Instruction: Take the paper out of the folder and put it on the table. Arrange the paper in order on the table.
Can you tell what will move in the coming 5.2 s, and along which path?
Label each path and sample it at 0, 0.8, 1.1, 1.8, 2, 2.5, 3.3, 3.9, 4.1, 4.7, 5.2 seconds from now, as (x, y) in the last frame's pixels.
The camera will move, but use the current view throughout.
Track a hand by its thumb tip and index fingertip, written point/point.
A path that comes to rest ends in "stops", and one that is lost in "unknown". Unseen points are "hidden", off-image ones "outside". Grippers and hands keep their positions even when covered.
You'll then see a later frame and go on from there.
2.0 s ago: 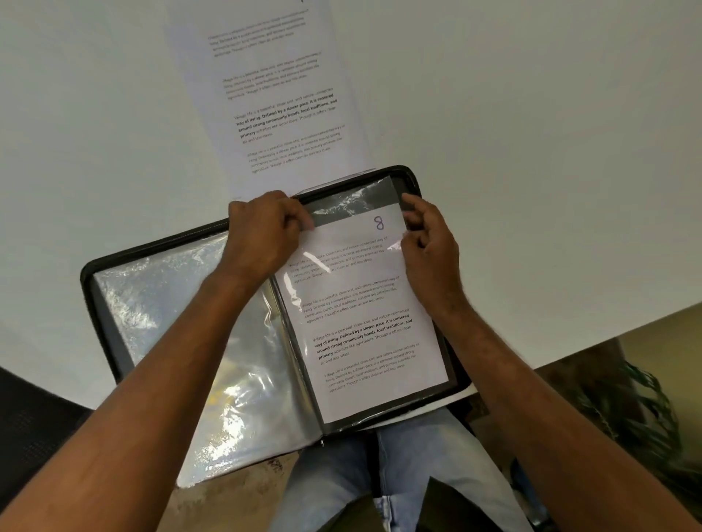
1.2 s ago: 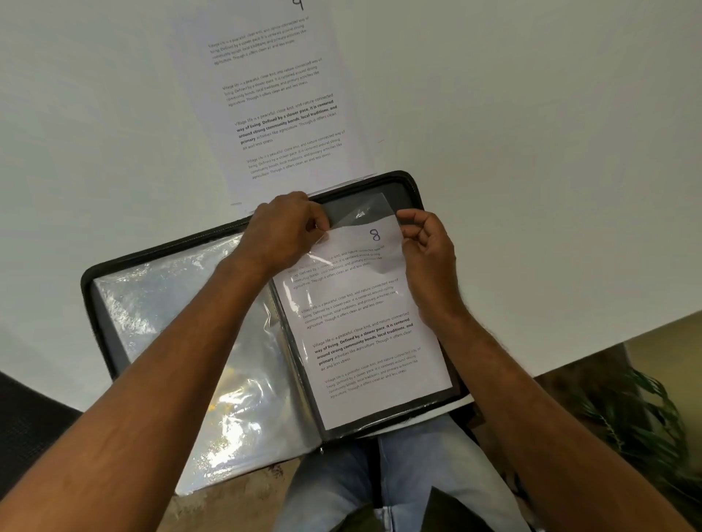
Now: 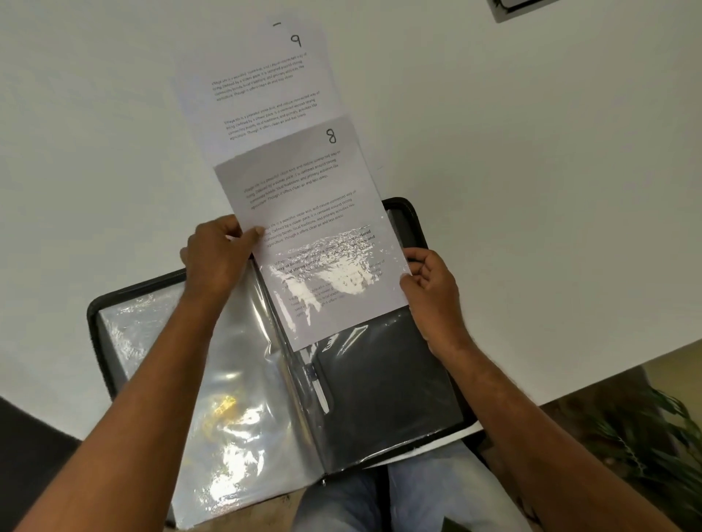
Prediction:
black zip folder with plastic sleeves: (292, 362) (292, 366) (293, 371) (299, 353) (299, 350) (299, 347) (292, 362) (286, 367) (285, 368) (285, 371) (281, 365)
printed sheet numbered 8: (314, 233) (265, 110) (274, 131) stops
left hand: (260, 223)/(257, 226) (205, 116)/(204, 115) (205, 140)/(184, 124) (200, 376)/(155, 366) (188, 418)/(147, 424) (152, 428)/(157, 424) (266, 408)/(275, 409) (362, 387)/(362, 368) (353, 399)/(355, 375) (254, 297)/(264, 290) (205, 176)/(197, 172)
right hand: (402, 272)/(406, 251) (400, 274)/(403, 253) (399, 274)/(403, 252) (406, 324)/(422, 293) (409, 348)/(428, 317) (416, 372)/(422, 332) (426, 362)/(425, 342) (438, 361)/(431, 351) (431, 371)/(434, 351) (409, 297)/(416, 265) (362, 134)/(385, 113)

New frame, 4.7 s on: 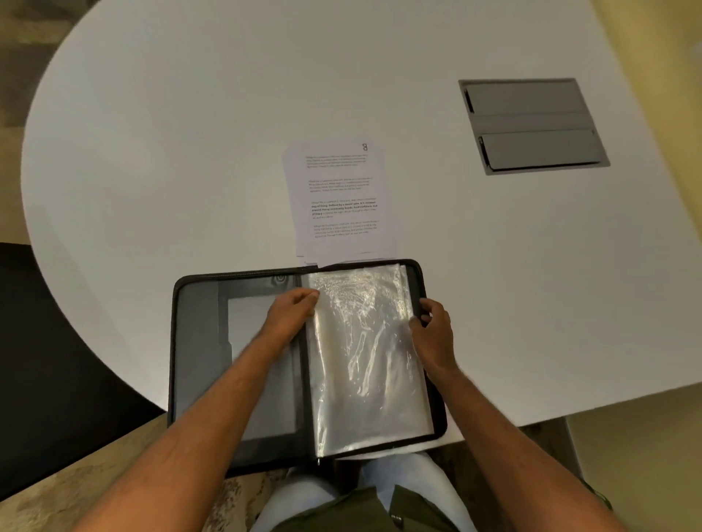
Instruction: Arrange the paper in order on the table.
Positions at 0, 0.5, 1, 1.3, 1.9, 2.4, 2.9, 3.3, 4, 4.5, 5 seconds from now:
stack of printed sheets: (340, 201) (340, 201) (346, 193) (346, 192) (346, 190) (348, 190) (349, 188) (359, 188) (452, 248) (555, 275) (550, 299)
left hand: (316, 295)/(320, 293) (301, 214)/(291, 210) (320, 200)/(303, 208) (319, 198)/(311, 207) (325, 198)/(324, 202) (331, 191)/(315, 198) (318, 203)/(315, 193) (318, 208)/(319, 194) (400, 264)/(410, 245) (498, 278)/(503, 256) (504, 294)/(505, 277)
right hand: (413, 320)/(421, 301) (402, 215)/(416, 207) (376, 213)/(394, 203) (376, 213)/(395, 203) (375, 215)/(394, 202) (376, 216)/(395, 203) (377, 215)/(394, 203) (410, 213)/(418, 212) (495, 280)/(497, 264) (594, 314)/(609, 296) (593, 322)/(592, 309)

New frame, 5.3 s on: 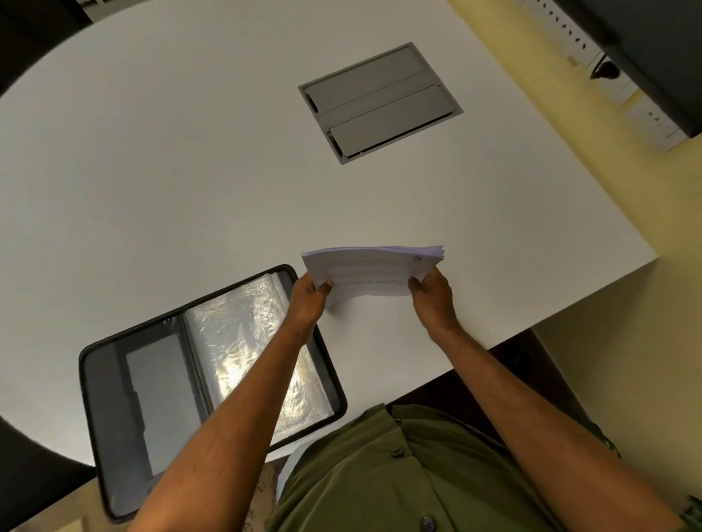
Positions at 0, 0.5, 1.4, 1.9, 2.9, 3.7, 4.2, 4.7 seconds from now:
stack of printed sheets: (372, 271) (298, 296) (142, 355) (127, 368) (110, 387) (111, 404) (127, 399) (63, 378)
printed sheet numbered 1: hidden hidden hidden hidden hidden (154, 291) (177, 314) (135, 296)
left hand: (329, 284)/(332, 266) (253, 301)/(258, 289) (93, 377)/(104, 357) (84, 392)/(102, 369) (80, 409)/(100, 386) (86, 432)/(97, 406) (95, 440)/(107, 411) (14, 413)/(20, 396)
right hand: (412, 279)/(410, 269) (351, 280)/(344, 283) (182, 311)/(181, 299) (143, 332)/(164, 339) (102, 350)/(151, 354) (119, 337)/(148, 345) (133, 323)/(132, 332) (101, 281)/(99, 286)

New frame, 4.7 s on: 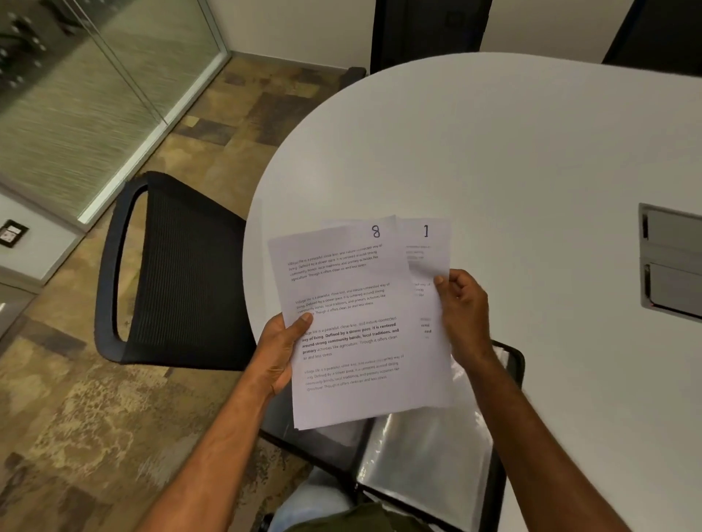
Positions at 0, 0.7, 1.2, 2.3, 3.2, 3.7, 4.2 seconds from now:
stack of printed sheets: (356, 324) (314, 312) (313, 322) (318, 320) (403, 370) (386, 339) (372, 334)
printed sheet numbered 1: (426, 296) (411, 242) (398, 216) (403, 223) stops
printed sheet numbered 2: hidden hidden hidden (373, 284) (480, 364) (471, 330) (478, 293)
left hand: (311, 320)/(316, 308) (277, 302)/(283, 295) (283, 308)/(289, 301) (287, 320)/(297, 310) (360, 368)/(365, 350) (352, 324)/(357, 315) (341, 319)/(346, 314)
right hand: (441, 279)/(434, 280) (441, 233)/(454, 228) (395, 268)/(405, 255) (379, 303)/(373, 309) (503, 357)/(498, 344) (511, 313)/(510, 303) (510, 293)/(531, 285)

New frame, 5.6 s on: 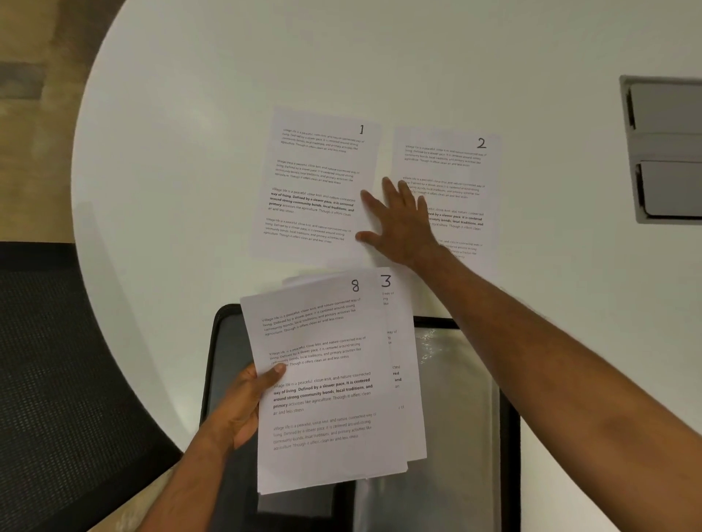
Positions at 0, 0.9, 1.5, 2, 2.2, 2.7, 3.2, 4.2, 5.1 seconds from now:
stack of printed sheets: (327, 378) (323, 377) (325, 377) (349, 362) (385, 358) (434, 321) (440, 335) (427, 363) (420, 439)
printed sheet numbered 2: (446, 203) (436, 201) (427, 203) (430, 195) stops
printed sheet numbered 3: (400, 351) (400, 351) (401, 352) (420, 318) (468, 333) (568, 264) (549, 223) (549, 202) (549, 202)
left hand: (286, 372)/(292, 358) (282, 375)/(290, 357) (284, 375)/(291, 359) (307, 369)/(316, 351) (336, 360)/(341, 341) (398, 325)/(398, 305) (414, 343)/(410, 320) (396, 373)/(393, 346) (380, 453)/(382, 415)
right hand: (359, 234)/(368, 191) (393, 231)/(405, 198) (403, 220)/(411, 191) (436, 338)/(439, 323) (473, 352)/(470, 344) (627, 278)/(625, 283) (582, 239)/(611, 218) (539, 406)/(543, 395) (535, 440)/(533, 422)

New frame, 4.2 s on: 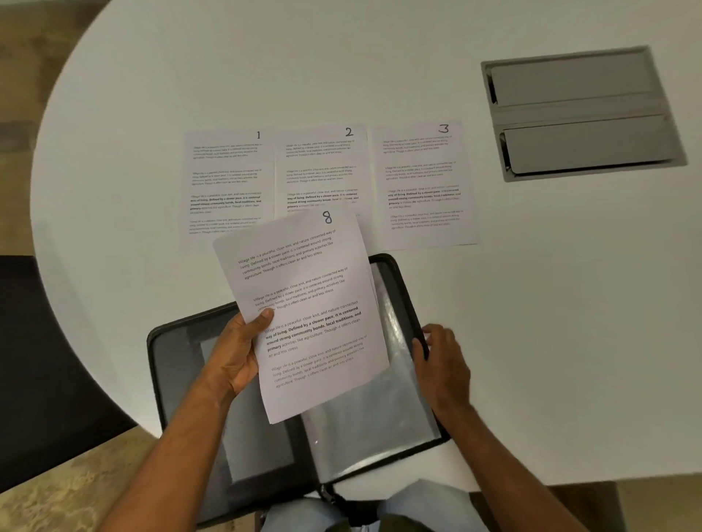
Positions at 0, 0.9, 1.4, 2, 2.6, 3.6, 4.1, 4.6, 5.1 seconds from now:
black zip folder with plastic sleeves: (298, 389) (277, 388) (271, 392) stops
stack of printed sheets: (306, 310) (282, 361) (403, 391) (478, 381) (445, 348) (501, 293) (498, 291) (500, 297) (483, 341)
printed sheet numbered 4: hidden hidden hidden (569, 329) (562, 335) (563, 171) (535, 172) (529, 172) (529, 172)
left hand: (273, 317)/(278, 300) (242, 370)/(255, 348) (347, 397)/(352, 365) (410, 393)/(402, 362) (380, 355)/(376, 322) (456, 279)/(452, 269) (460, 276)/(455, 269) (464, 290)/(454, 279) (428, 346)/(422, 325)
right hand: (420, 343)/(425, 334) (385, 358)/(394, 348) (499, 392)/(488, 397) (597, 365)/(611, 362) (569, 349)/(552, 324) (595, 164)/(594, 156) (569, 170)/(562, 163) (569, 214)/(557, 219) (558, 327)/(563, 345)

